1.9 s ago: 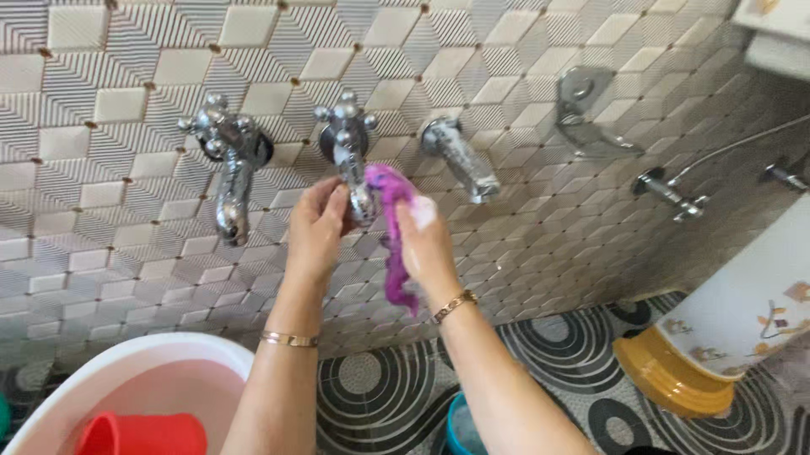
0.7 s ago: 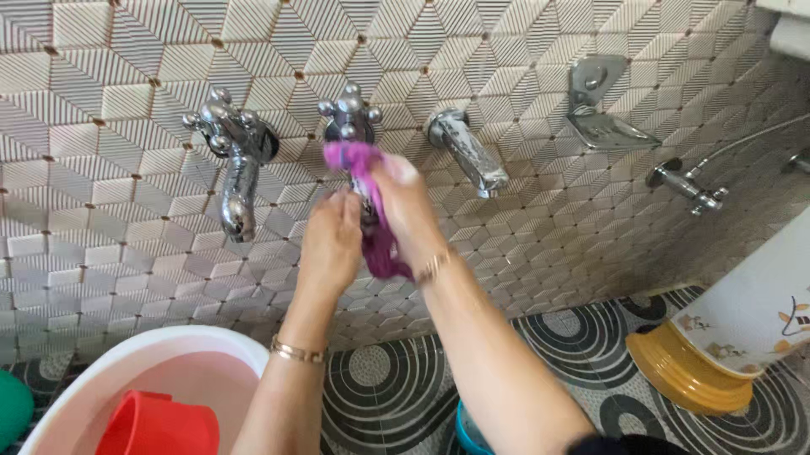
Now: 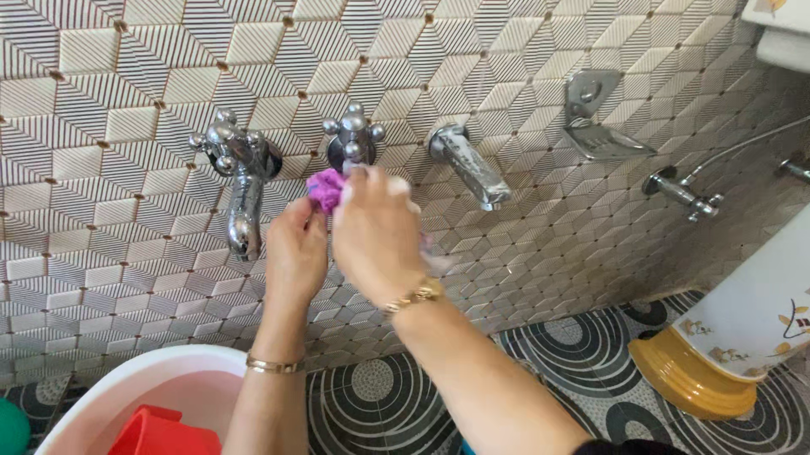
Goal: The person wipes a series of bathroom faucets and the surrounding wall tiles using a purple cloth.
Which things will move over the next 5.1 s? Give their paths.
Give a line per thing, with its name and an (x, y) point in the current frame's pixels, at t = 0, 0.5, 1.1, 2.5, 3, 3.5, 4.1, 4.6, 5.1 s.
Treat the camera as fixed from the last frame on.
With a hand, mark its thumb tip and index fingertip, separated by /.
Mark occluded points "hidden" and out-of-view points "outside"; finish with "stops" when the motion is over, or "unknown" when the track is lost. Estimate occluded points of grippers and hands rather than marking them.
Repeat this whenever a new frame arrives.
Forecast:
purple cloth: (329, 191) (355, 212) (396, 257) (353, 200) (358, 208) (327, 270) (324, 210) (330, 222) (325, 230)
left hand: (320, 207)/(324, 203) (328, 200)/(329, 184) (375, 257)/(372, 242) (361, 205)/(334, 147) (362, 209)/(331, 163) (297, 232)/(288, 219) (325, 195)/(325, 144) (328, 209)/(316, 156) (319, 188)/(316, 155)
right hand: (349, 196)/(355, 180) (368, 179)/(341, 190) (405, 218)/(407, 199) (358, 173)/(355, 162) (362, 190)/(363, 181) (372, 247)/(367, 232) (333, 219)/(346, 176) (333, 219)/(344, 168) (330, 213)/(349, 168)

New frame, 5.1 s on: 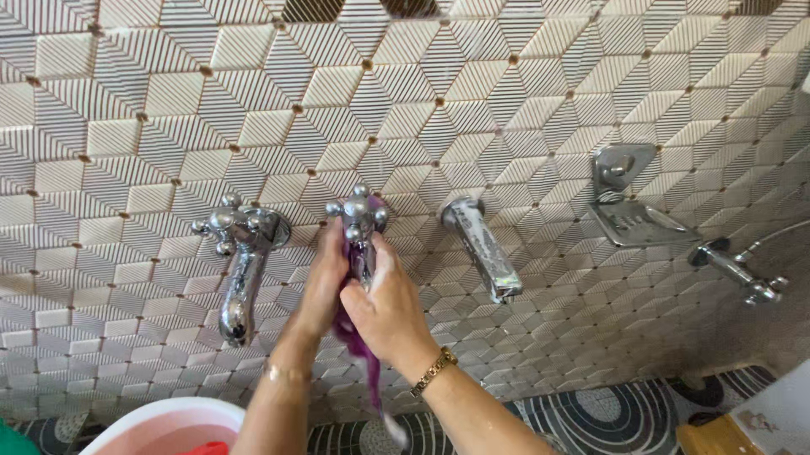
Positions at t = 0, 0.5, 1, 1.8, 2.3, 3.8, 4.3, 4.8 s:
purple cloth: (348, 297) (352, 302) (366, 300) (355, 304) (358, 308) (385, 274) (388, 283) (395, 296)
left hand: (344, 256)/(346, 217) (340, 288)/(340, 233) (352, 302)/(359, 247) (363, 251)/(349, 242) (363, 237)/(350, 234) (373, 245)/(359, 212) (373, 250)/(342, 207) (373, 252)/(351, 216)
right hand: (352, 286)/(376, 234) (351, 289)/(369, 238) (351, 283)/(375, 233) (388, 234)/(392, 223) (388, 226)/(391, 223) (377, 217)/(383, 212) stops

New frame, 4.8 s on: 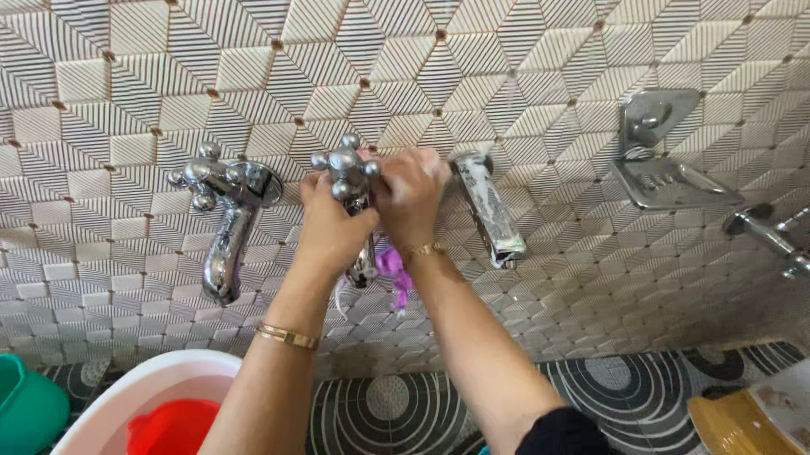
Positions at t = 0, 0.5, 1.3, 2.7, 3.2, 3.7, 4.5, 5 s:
purple cloth: (392, 263) (390, 260) (387, 255) (382, 274) (379, 271) (389, 240) (386, 264) (382, 297)
left hand: (371, 217)/(348, 179) (369, 216)/(340, 176) (366, 213)/(342, 180) (363, 209)/(349, 193) (361, 209)/(347, 191) (370, 208)/(346, 184) (366, 212)/(347, 185) (343, 241)/(336, 225)
right hand: (373, 180)/(376, 172) (380, 185)/(384, 177) (386, 189)/(381, 179) (374, 194)/(368, 183) (374, 198)/(370, 182) (404, 192)/(398, 177) (377, 181)/(371, 168) (384, 249)/(381, 236)

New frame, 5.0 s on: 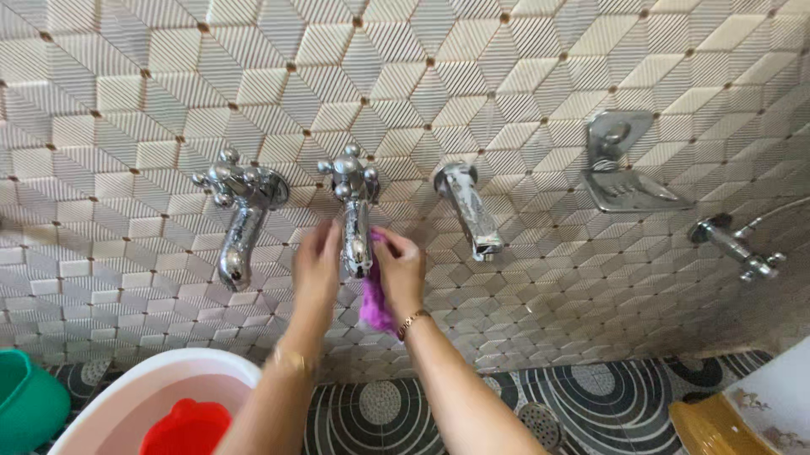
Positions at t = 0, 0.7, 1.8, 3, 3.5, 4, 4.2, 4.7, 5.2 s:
purple cloth: (375, 291) (311, 223) (313, 214) (317, 227) (294, 248) (323, 209) (327, 214) (320, 214) (320, 198)
left hand: (339, 235)/(332, 221) (319, 176)/(310, 163) (337, 172)/(341, 157) (336, 209)/(321, 168) (339, 213)/(313, 165) (342, 168)/(344, 150) (336, 166)/(339, 152) (341, 237)/(328, 202) (325, 195)/(313, 167)
right hand: (377, 245)/(375, 233) (332, 241)/(365, 183) (332, 238)/(366, 187) (330, 242)/(360, 192) (323, 245)/(354, 191) (323, 241)/(360, 190) (326, 239)/(361, 188) (317, 243)/(351, 192) (323, 241)/(356, 187)

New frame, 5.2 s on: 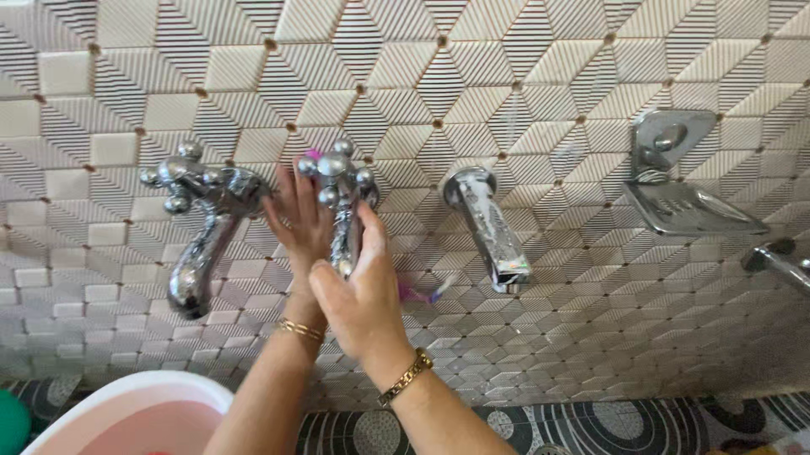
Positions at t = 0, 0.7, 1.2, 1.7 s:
purple cloth: (323, 215) (369, 293) (378, 259) (325, 249)
left hand: (328, 212)/(316, 181) (367, 275)/(361, 242) (354, 251)/(336, 228) (314, 231)/(298, 218)
right hand: (320, 264)/(360, 204) (380, 241)/(383, 214) (380, 211)/(384, 186) (350, 216)/(357, 212)

